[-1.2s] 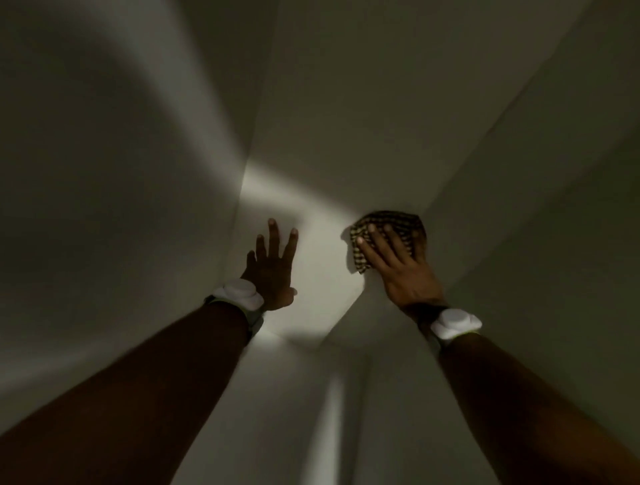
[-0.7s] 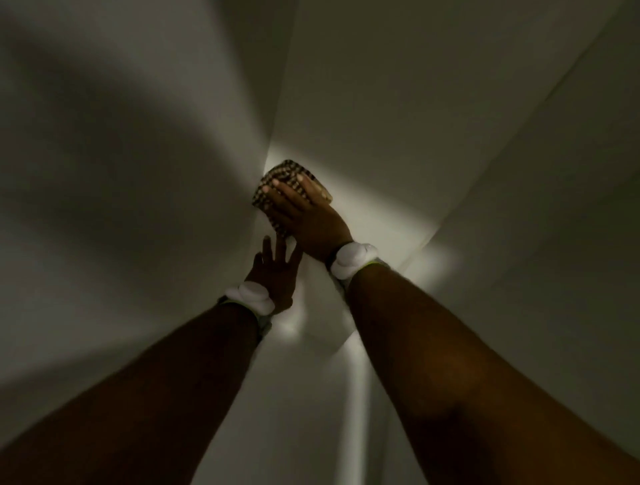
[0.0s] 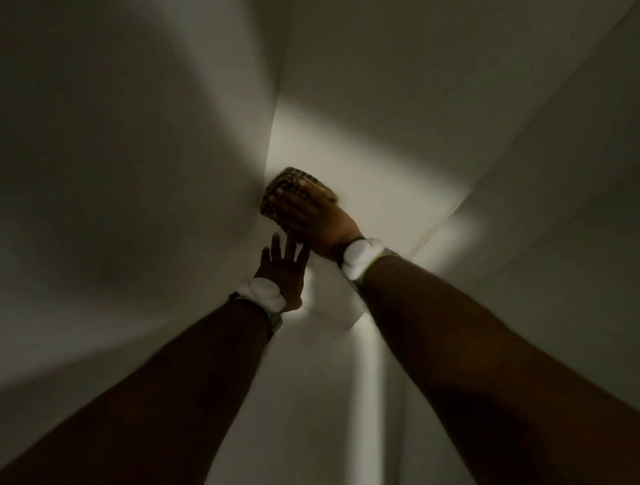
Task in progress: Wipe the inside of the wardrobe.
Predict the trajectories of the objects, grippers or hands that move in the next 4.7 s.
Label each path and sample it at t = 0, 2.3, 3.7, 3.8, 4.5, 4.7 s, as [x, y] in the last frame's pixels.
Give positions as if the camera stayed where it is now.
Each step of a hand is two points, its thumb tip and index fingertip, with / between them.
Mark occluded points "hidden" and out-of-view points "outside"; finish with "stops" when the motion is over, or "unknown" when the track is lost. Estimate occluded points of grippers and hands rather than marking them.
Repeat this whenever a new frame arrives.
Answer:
black and beige checkered cloth: [294, 195] [319, 298] [363, 378] [350, 389] [324, 216] hidden
left hand: [302, 290]/[303, 240] [289, 390]/[271, 324] [285, 391]/[270, 323] [293, 392]/[272, 326] [221, 298]/[219, 266] unknown
right hand: [302, 220]/[281, 210] [303, 299]/[296, 289] [350, 393]/[349, 363] [335, 410]/[335, 374] [329, 218]/[341, 171] unknown

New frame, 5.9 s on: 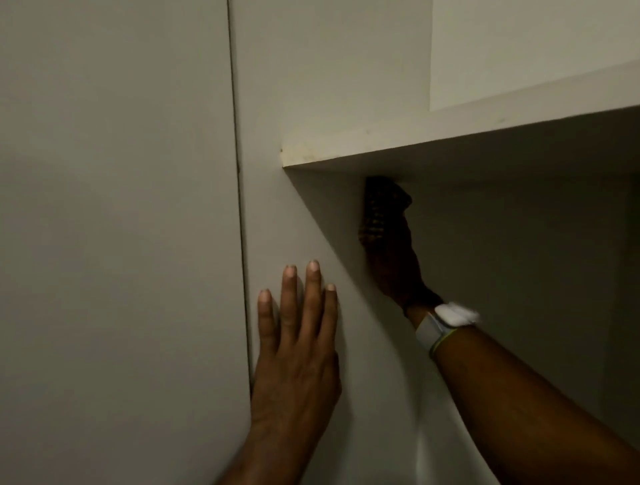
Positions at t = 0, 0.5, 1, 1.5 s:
black and beige checkered cloth: [381, 208] [354, 234] [321, 265] [406, 272]
left hand: [316, 349]/[317, 284] [330, 344]/[323, 281] [298, 459]/[301, 392] [289, 416]/[288, 341]

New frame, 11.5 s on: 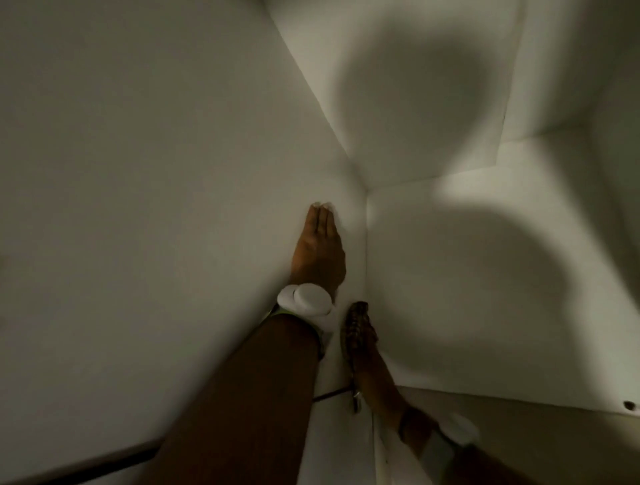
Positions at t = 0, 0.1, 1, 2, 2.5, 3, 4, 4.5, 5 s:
black and beige checkered cloth: [356, 329] [356, 317] [366, 359] [515, 156] [522, 157] [479, 182] [383, 221] [573, 198] [444, 240]
left hand: [341, 241]/[335, 207] [343, 243]/[337, 211] [346, 248]/[343, 226] [500, 230]/[474, 210] [500, 232]/[477, 213] [456, 260]/[435, 238] [446, 293]/[423, 268] [449, 284]/[424, 262] [446, 305]/[410, 287]
right hand: [340, 326]/[352, 298] [338, 324]/[349, 297] [367, 366]/[362, 356] [501, 178]/[501, 150] [504, 185]/[503, 155] [452, 203]/[466, 180] [368, 238]/[367, 229] [548, 215]/[567, 187] [438, 261]/[431, 237]

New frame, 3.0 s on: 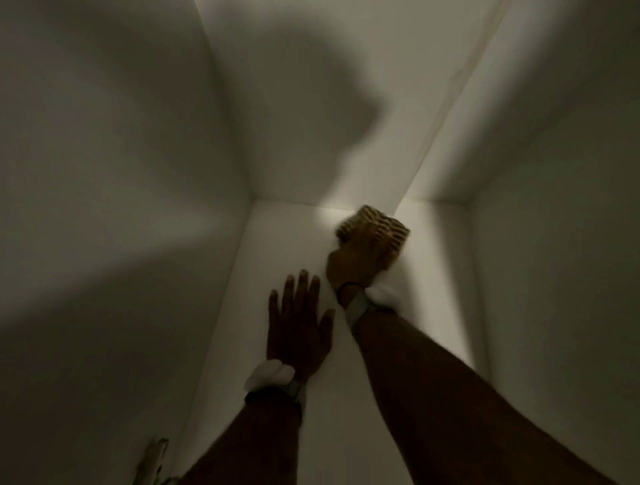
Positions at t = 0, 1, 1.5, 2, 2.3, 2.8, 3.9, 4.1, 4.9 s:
black and beige checkered cloth: [373, 231] [260, 244] [449, 274] [324, 288] [447, 317] [304, 327] [464, 438] [309, 436] [450, 384]
left hand: [331, 315]/[315, 283] [311, 353]/[292, 315] [316, 345]/[294, 310] [307, 372]/[270, 340] [308, 378]/[269, 344] [291, 409]/[241, 387] [220, 474]/[211, 431] [211, 483]/[203, 446] [388, 422]/[374, 387]
right hand: [342, 245]/[361, 225] [232, 262]/[236, 248] [427, 285]/[445, 261] [312, 312]/[311, 280] [418, 331]/[439, 305] [296, 358]/[292, 321] [444, 462]/[466, 427] [274, 470]/[297, 422] [451, 423]/[444, 375]

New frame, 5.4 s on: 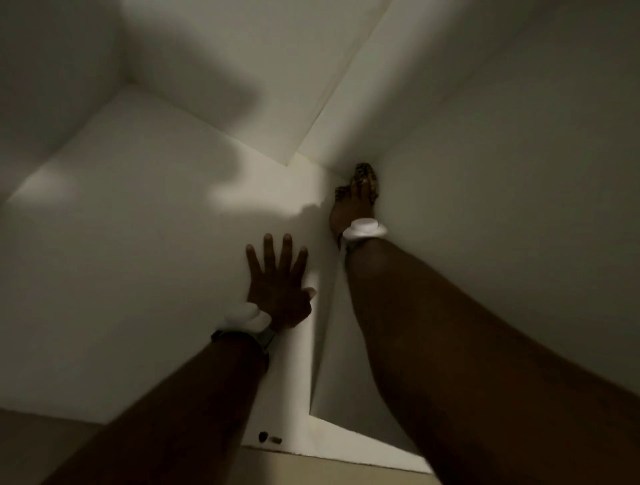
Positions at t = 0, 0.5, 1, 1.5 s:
black and beige checkered cloth: [360, 185] [464, 80] [351, 232] [435, 142]
left hand: [312, 294]/[299, 258] [304, 289]/[298, 244] [289, 303]/[289, 265] [303, 350]/[299, 313]
right hand: [343, 202]/[351, 182] [426, 114]/[448, 78] [331, 250]/[340, 229] [415, 158]/[437, 125]

